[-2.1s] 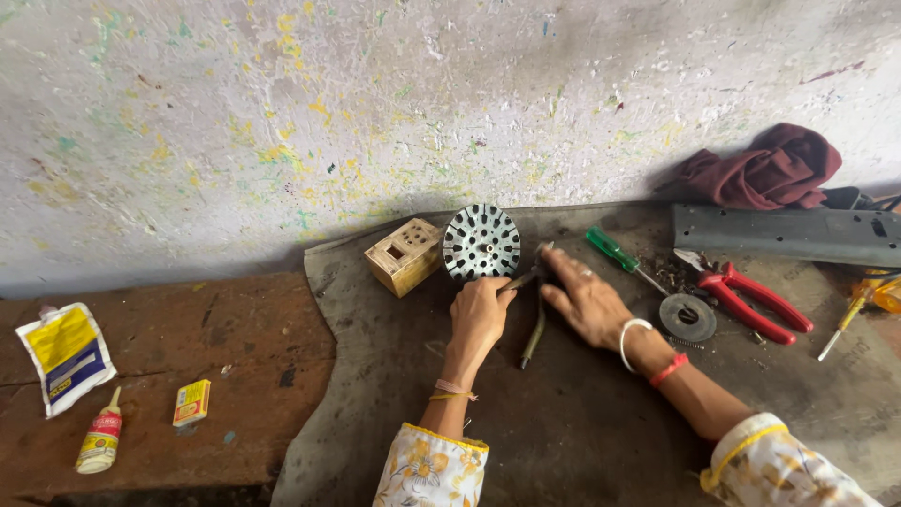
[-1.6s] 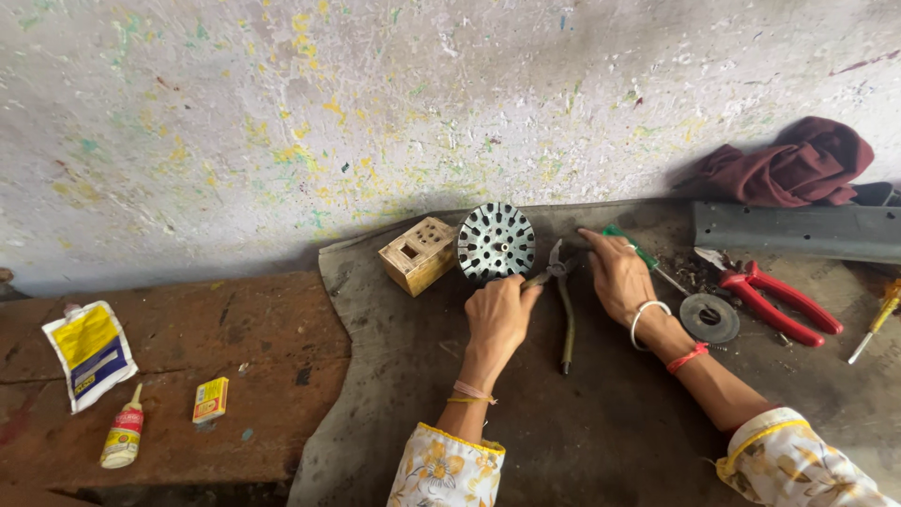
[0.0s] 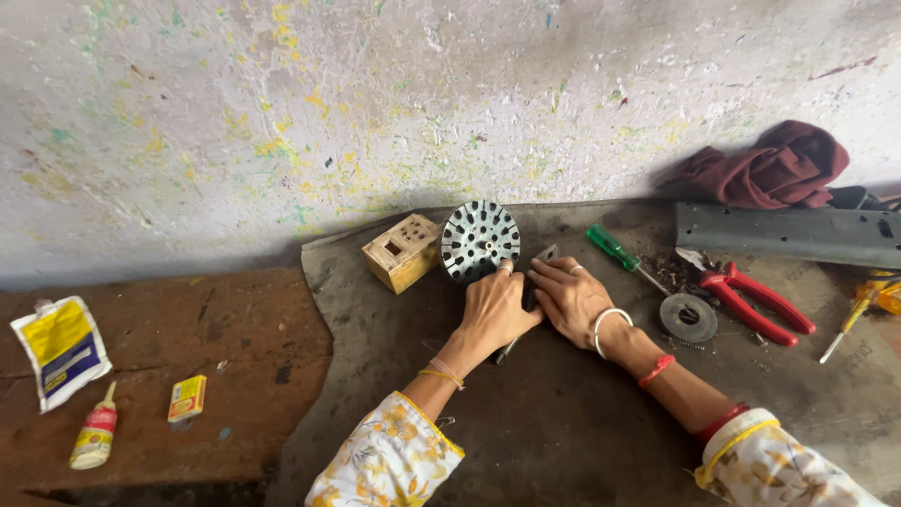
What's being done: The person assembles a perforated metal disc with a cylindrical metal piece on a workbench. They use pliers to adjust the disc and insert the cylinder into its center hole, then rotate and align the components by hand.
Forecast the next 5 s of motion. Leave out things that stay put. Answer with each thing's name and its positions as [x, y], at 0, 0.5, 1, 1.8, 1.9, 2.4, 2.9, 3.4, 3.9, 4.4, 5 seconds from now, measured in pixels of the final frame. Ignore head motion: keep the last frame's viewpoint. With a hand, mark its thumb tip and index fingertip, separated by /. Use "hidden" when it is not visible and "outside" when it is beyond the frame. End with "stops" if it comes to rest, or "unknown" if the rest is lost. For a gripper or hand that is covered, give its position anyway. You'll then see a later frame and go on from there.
right hand: [542, 286]/[536, 263] [550, 283]/[541, 256] [547, 274]/[542, 256] [532, 281]/[543, 246] [530, 291]/[535, 253] [533, 288]/[542, 252] [535, 287]/[545, 249] [533, 299]/[540, 265] [533, 295]/[538, 264] [540, 284]/[543, 249] [537, 285]/[535, 256]

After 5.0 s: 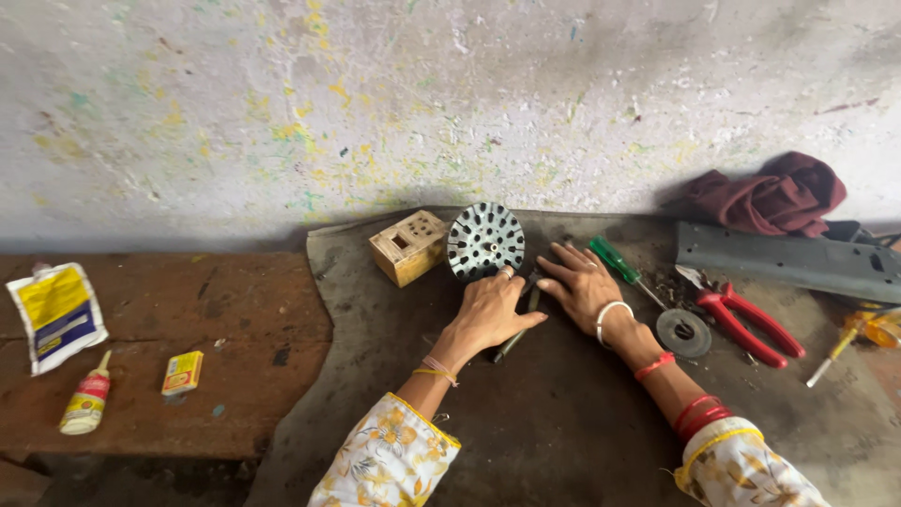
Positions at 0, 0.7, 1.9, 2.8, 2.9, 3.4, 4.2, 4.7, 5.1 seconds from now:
olive-handled metal pliers: [529, 300] [523, 300] [526, 301] [509, 283] stops
small dark cylindrical piece: hidden hidden hidden [557, 261] [574, 248] hidden hidden hidden hidden
left hand: [543, 318]/[516, 287] [538, 312]/[516, 281] [534, 318]/[515, 290] [509, 294]/[509, 272] stops
right hand: [539, 291]/[538, 262] [536, 298]/[536, 267] [544, 296]/[539, 268] [574, 267]/[570, 264] [581, 254]/[577, 252] [557, 282]/[535, 257] [564, 279]/[544, 256] stops

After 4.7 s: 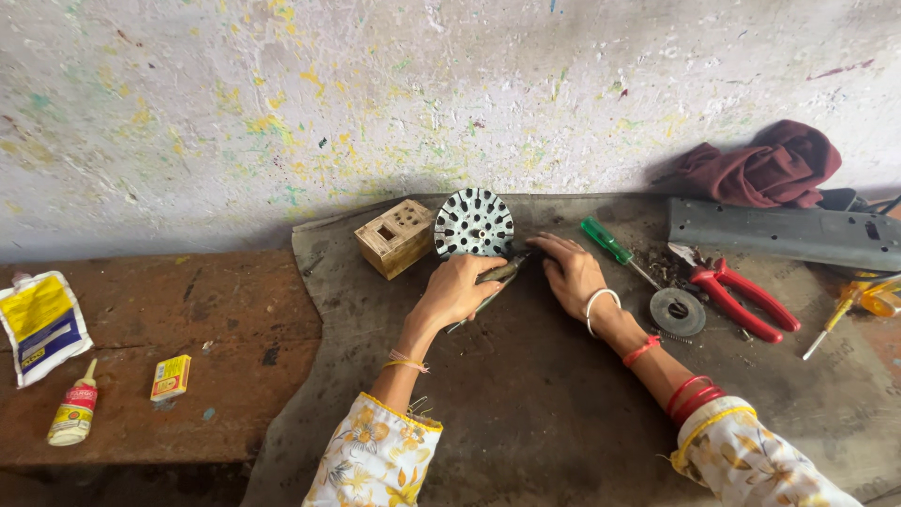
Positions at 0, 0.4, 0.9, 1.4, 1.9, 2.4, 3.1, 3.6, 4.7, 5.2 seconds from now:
olive-handled metal pliers: [497, 275] [496, 274] [496, 274] [495, 275] [495, 274] [495, 275] [493, 276] [507, 279] [507, 299] [510, 295]
left hand: [500, 286]/[505, 268] [501, 286]/[504, 264] [501, 286]/[504, 263] [502, 286]/[505, 263] [500, 286]/[504, 263] [502, 288]/[504, 264] [501, 288]/[503, 264] [497, 275]/[504, 259] [502, 291]/[487, 288] [505, 287]/[487, 288]
right hand: [545, 265]/[531, 240] [547, 272]/[528, 239] [552, 269]/[534, 233] [554, 274]/[531, 243] [548, 269]/[531, 237] [550, 277]/[524, 248] [547, 280]/[522, 250] [556, 273]/[533, 244] [517, 290]/[512, 260] [523, 280]/[524, 258]

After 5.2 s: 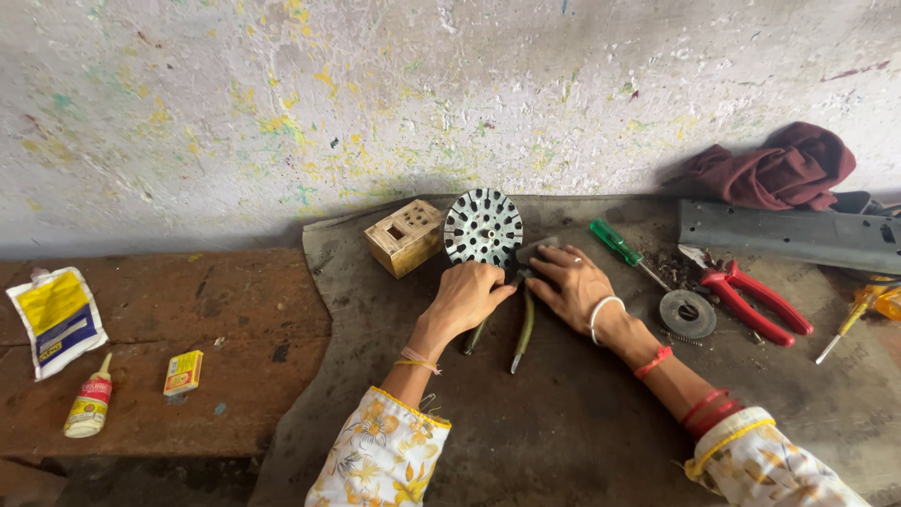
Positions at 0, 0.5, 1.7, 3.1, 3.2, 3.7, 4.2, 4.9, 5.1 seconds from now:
left hand: [514, 288]/[497, 288] [515, 290]/[496, 289] [513, 292]/[496, 288] [559, 325]/[506, 279] [550, 321]/[505, 283] [536, 323]/[504, 284] [525, 316]/[507, 278] stops
right hand: [533, 282]/[534, 259] [523, 284]/[522, 249] [522, 293]/[530, 254] [563, 280]/[531, 248] [563, 272]/[536, 247] [554, 264]/[544, 248] [556, 278]/[541, 269] [560, 288]/[535, 277] [550, 275]/[535, 254]

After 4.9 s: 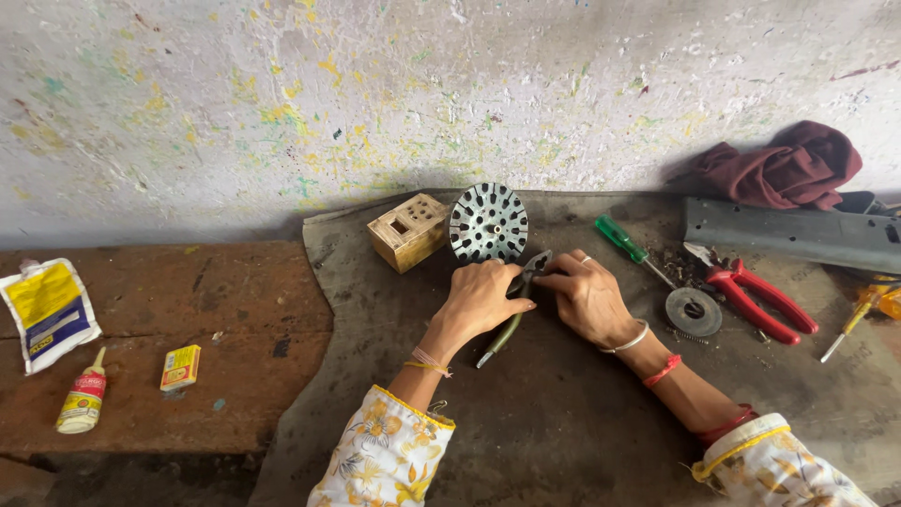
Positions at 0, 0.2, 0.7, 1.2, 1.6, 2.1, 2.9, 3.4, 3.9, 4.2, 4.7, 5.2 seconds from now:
left hand: [532, 308]/[513, 280] [531, 308]/[509, 287] [532, 308]/[509, 283] [533, 306]/[507, 284] [530, 306]/[509, 284] [530, 302]/[508, 288] [514, 283]/[511, 277] [517, 286]/[507, 280] [515, 289]/[507, 281] [516, 291]/[508, 285] [515, 292]/[509, 279] [531, 296]/[508, 288]
right hand: [566, 284]/[540, 273] [556, 271]/[541, 250] [528, 291]/[528, 262] [524, 292]/[530, 255] [522, 296]/[525, 262] [532, 279]/[537, 250] [527, 294]/[531, 260] [531, 283]/[539, 248] [530, 280]/[536, 248] [535, 276]/[535, 249] [529, 285]/[525, 259] [540, 269]/[537, 248]

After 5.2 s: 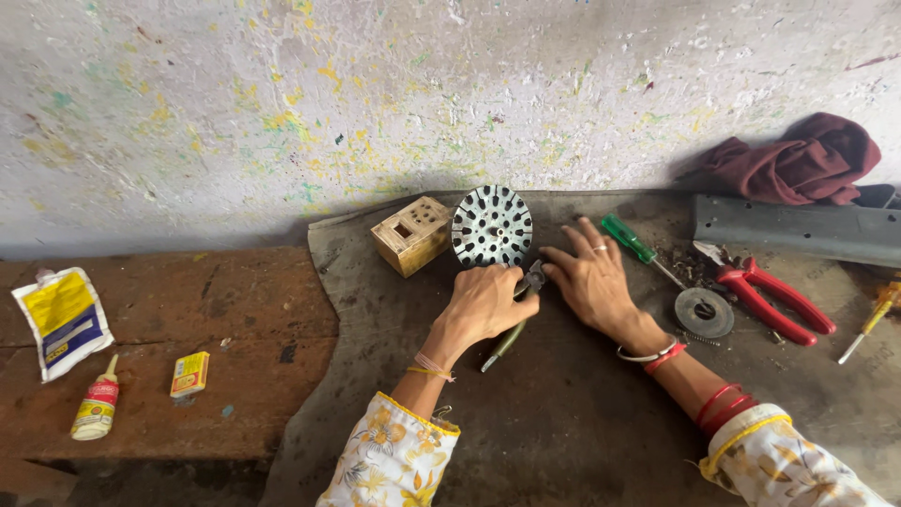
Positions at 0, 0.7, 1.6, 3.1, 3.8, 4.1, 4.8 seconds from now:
olive-handled metal pliers: [525, 297] [512, 294] [507, 295] [529, 297] [532, 299] [535, 300] [517, 305]
small dark cylindrical piece: hidden [566, 235] [539, 254] hidden hidden hidden hidden
left hand: [535, 296]/[511, 288] [514, 279]/[515, 274] [523, 298]/[512, 245] [521, 286]/[528, 270] [523, 284]/[527, 275] [535, 290]/[529, 281] [480, 233]/[457, 198]
right hand: [544, 269]/[541, 248] [582, 247]/[577, 236] [566, 285]/[530, 255] [564, 279]/[546, 256] [579, 275]/[548, 255] [577, 273]/[560, 248] [535, 284]/[545, 254]

